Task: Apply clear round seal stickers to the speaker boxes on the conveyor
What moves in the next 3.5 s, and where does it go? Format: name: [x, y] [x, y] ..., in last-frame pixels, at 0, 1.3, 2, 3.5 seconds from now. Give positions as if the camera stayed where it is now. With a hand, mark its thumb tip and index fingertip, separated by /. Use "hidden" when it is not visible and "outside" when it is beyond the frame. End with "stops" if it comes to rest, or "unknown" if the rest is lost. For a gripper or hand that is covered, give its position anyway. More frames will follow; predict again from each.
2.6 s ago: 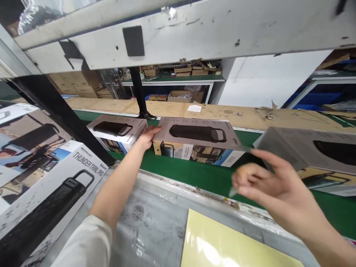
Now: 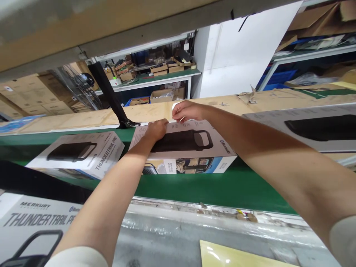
grey speaker box: [184, 148] [174, 149] [165, 144] [151, 151]
left hand: [163, 125]/[169, 125] [157, 125]/[161, 125] [166, 122]/[153, 122] outside
right hand: [168, 122]/[173, 116] [167, 121]/[164, 115] [182, 151]/[192, 150] outside

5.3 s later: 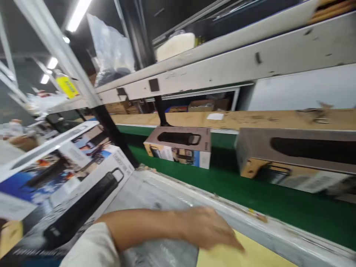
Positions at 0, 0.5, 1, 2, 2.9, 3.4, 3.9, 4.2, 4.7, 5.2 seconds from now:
grey speaker box: [179, 145] [175, 143] [172, 142] [169, 142] [165, 141] [164, 141] [162, 141] [161, 140] [158, 139] [152, 136]
grey speaker box: [298, 158] [298, 158] [298, 158] [298, 158] [298, 158] [298, 158] [298, 158] [298, 158] [298, 158] [288, 148]
left hand: [222, 241]/[237, 259] [211, 143]/[204, 133] [208, 143]/[201, 131] [202, 143]/[197, 130] [197, 142]/[190, 129] [194, 141]/[189, 129] [190, 137]/[187, 129] [189, 137]/[187, 128] [187, 138]/[190, 134] [212, 136]/[210, 134]

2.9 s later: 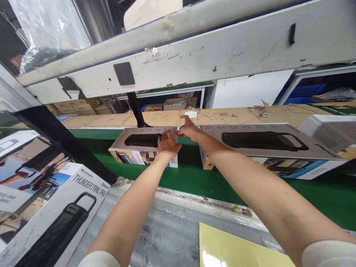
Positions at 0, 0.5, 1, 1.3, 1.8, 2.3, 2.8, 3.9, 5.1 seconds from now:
grey speaker box: [144, 146] [142, 146] [140, 146] [139, 145] [137, 144] [126, 143] stops
grey speaker box: [267, 151] [267, 151] [267, 151] [267, 151] [267, 151] [267, 148] [254, 144] [244, 148] [215, 155]
left hand: [178, 144]/[170, 131] [175, 144]/[169, 130] [171, 140]/[167, 131] [170, 139]/[166, 130] [168, 141]/[170, 136] [193, 137]/[190, 135] [228, 156]/[232, 150] [226, 158]/[233, 149] [203, 227]/[215, 220]
right hand: [175, 134]/[179, 117] [175, 137]/[178, 121] [171, 139]/[177, 120] [173, 137]/[183, 126] [180, 142]/[188, 121] [282, 164]/[281, 168] [252, 157]/[236, 147] [271, 171]/[262, 166] [216, 265]/[209, 260]

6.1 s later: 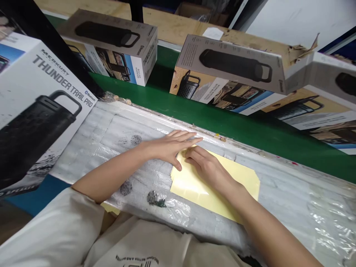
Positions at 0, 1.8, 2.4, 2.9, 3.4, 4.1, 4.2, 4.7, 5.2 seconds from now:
grey speaker box: [229, 76] [229, 76] [222, 66] [216, 71] [203, 61] [197, 58] [196, 57] [200, 62] [198, 63]
left hand: [182, 169]/[203, 139] [184, 176]/[198, 144] [213, 30]/[212, 32] [201, 35]/[203, 22] [166, 50]/[168, 48] [159, 49]/[163, 45] [159, 49]/[162, 45] [154, 49]/[152, 48] [169, 17]/[174, 12]
right hand: [190, 159]/[181, 158] [209, 166]/[203, 160] unknown

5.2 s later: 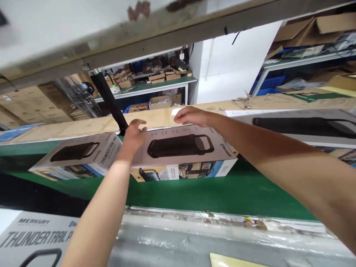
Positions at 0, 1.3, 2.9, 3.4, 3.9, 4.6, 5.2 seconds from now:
grey speaker box: [181, 153] [174, 154] [157, 153] [157, 153] [157, 153] [143, 155] [139, 156]
left hand: [146, 129]/[148, 126] [159, 131]/[161, 126] outside outside outside [187, 149]/[177, 134] [183, 149]/[172, 132]
right hand: [172, 124]/[175, 121] [170, 127]/[165, 121] outside outside outside [184, 139]/[190, 132] [178, 143]/[182, 134]

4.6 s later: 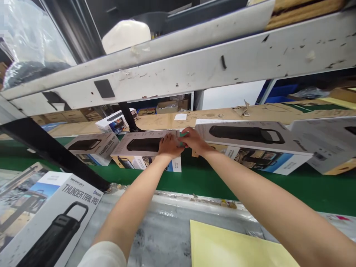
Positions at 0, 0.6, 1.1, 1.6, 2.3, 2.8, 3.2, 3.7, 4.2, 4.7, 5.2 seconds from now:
grey speaker box: [147, 150] [145, 150] [142, 151] [140, 149] [132, 149] [129, 147] stops
grey speaker box: [250, 145] [250, 145] [250, 145] [250, 145] [226, 142] [254, 161] [243, 165] [243, 158] [247, 162] stops
left hand: [181, 147]/[175, 135] [178, 147]/[171, 134] [176, 147]/[170, 135] [173, 150]/[171, 136] [187, 135]/[186, 135] [215, 156]/[206, 144] [237, 152]/[224, 138] [235, 160]/[223, 143] [221, 242]/[220, 234] [223, 244]/[223, 235] [223, 245]/[224, 237]
right hand: [178, 138]/[183, 133] [175, 142]/[179, 135] [171, 139]/[173, 138] unknown

